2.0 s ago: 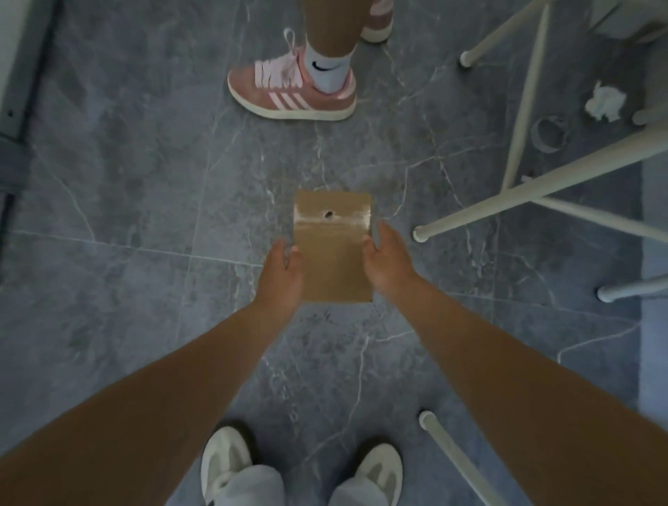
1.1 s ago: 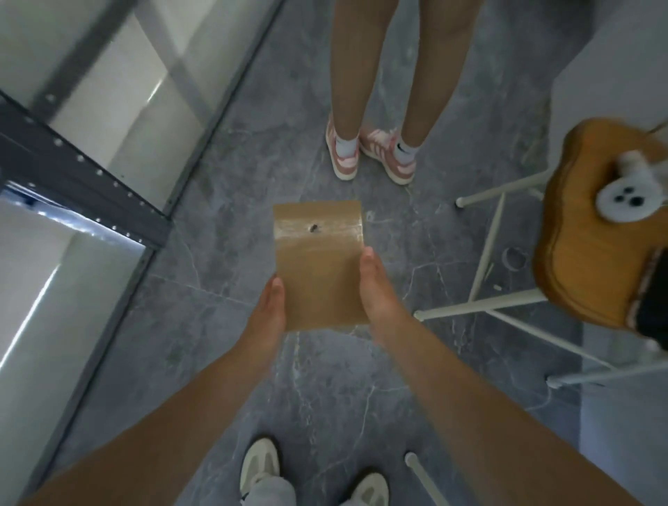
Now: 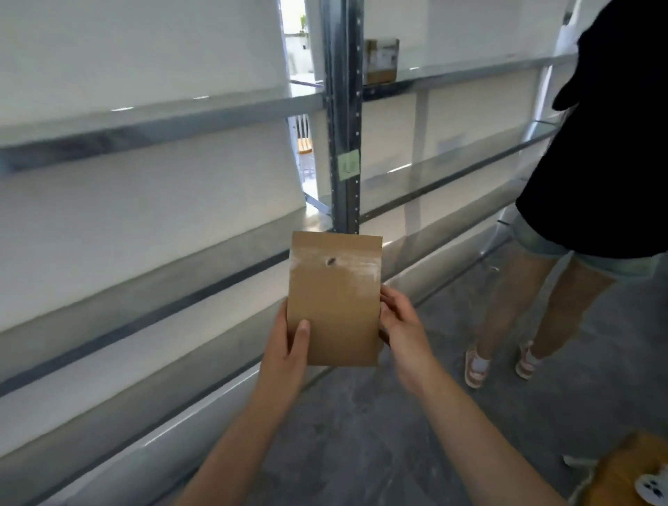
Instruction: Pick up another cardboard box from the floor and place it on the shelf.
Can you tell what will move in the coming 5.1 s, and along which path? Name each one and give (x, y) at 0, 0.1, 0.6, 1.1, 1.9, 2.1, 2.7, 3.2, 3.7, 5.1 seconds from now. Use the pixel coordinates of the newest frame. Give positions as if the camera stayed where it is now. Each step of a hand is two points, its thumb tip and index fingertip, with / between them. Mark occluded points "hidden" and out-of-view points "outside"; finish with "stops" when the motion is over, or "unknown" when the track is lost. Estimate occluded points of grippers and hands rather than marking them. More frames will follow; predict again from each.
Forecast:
taped cardboard box with green note: (335, 299) (294, 293) outside outside hidden hidden hidden hidden hidden hidden
left hand: (303, 318)/(287, 293) (271, 317)/(246, 291) outside outside unknown
right hand: (382, 305)/(370, 287) (346, 290)/(336, 272) outside/(25, 285) outside outside outside unknown

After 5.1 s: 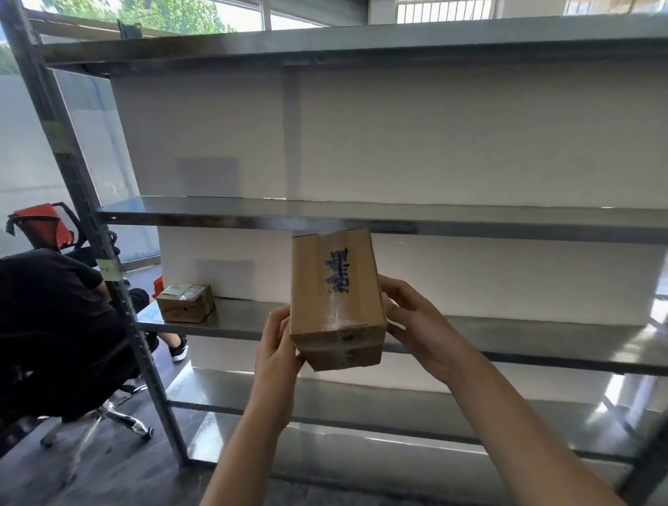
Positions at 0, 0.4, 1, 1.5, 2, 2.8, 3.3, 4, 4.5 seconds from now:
taped cardboard box with green note: (337, 299) (364, 305) (342, 322) (342, 312) (331, 314) (325, 305) (341, 299) (332, 316) (322, 305)
left hand: (301, 321)/(308, 309) (315, 325)/(321, 311) (303, 337)/(310, 329) (292, 331)/(306, 339) (286, 328)/(299, 326) (273, 338)/(272, 329) (285, 334)/(292, 311) (305, 383)/(309, 344) (248, 325)/(258, 327)
right hand: (376, 295)/(369, 279) (396, 296)/(381, 293) (383, 297)/(368, 278) (384, 309)/(375, 294) (366, 312)/(361, 296) (357, 307)/(364, 289) (381, 295)/(375, 286) (383, 309)/(383, 259) (413, 283)/(373, 289)

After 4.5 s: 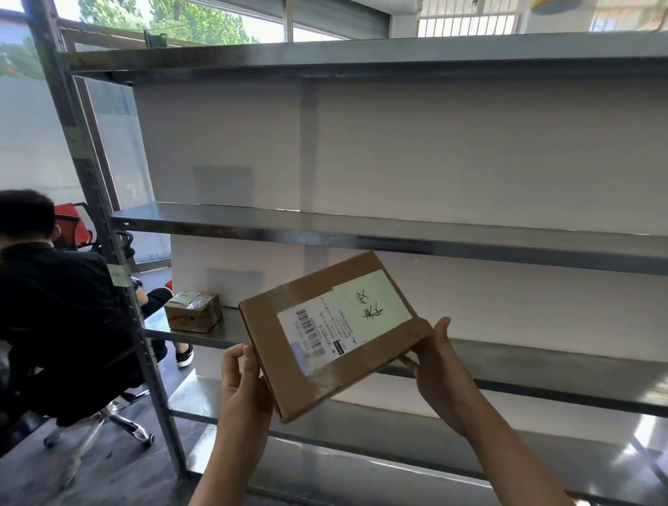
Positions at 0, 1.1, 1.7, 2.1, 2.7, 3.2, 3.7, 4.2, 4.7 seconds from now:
taped cardboard box with green note: (333, 334) (333, 319) (352, 307) (323, 297) (257, 260) (246, 260) (87, 278) outside outside
left hand: (252, 354)/(263, 354) (297, 356)/(269, 319) (290, 336)/(289, 301) (262, 319)/(273, 292) (208, 289)/(211, 261) (198, 282)/(202, 262) (17, 313)/(24, 288) outside outside
right hand: (434, 316)/(389, 317) (421, 326)/(388, 313) (409, 326)/(397, 291) (381, 302)/(363, 278) (309, 259)/(294, 242) (294, 257)/(280, 239) (148, 267)/(128, 251) outside (22, 249)/(8, 236)

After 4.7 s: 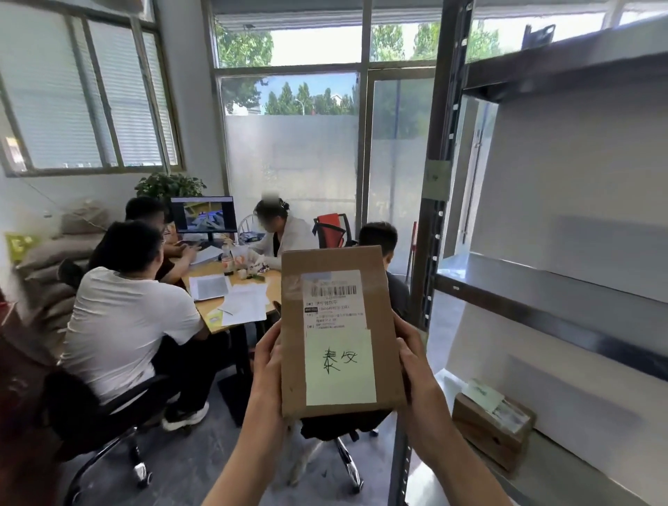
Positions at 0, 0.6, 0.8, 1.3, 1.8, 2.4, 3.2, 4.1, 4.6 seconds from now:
taped cardboard box with green note: (340, 332) (392, 286) (401, 271) (389, 255) (402, 253) (481, 249) (524, 243) (516, 261) (518, 258)
left hand: (286, 338)/(290, 320) (357, 294)/(356, 279) (364, 274)/(370, 261) (357, 253)/(366, 242) (370, 252)/(382, 240) (438, 246)/(451, 237) (480, 227)/(499, 236) (475, 224)/(491, 244) (482, 229)/(494, 247)
right hand: (397, 340)/(384, 313) (432, 287)/(426, 268) (441, 272)/(434, 257) (421, 258)/(422, 243) (431, 257)/(437, 244) (524, 260)/(523, 241) (584, 237)/(581, 228) (571, 259)/(570, 255) (573, 260)/(572, 249)

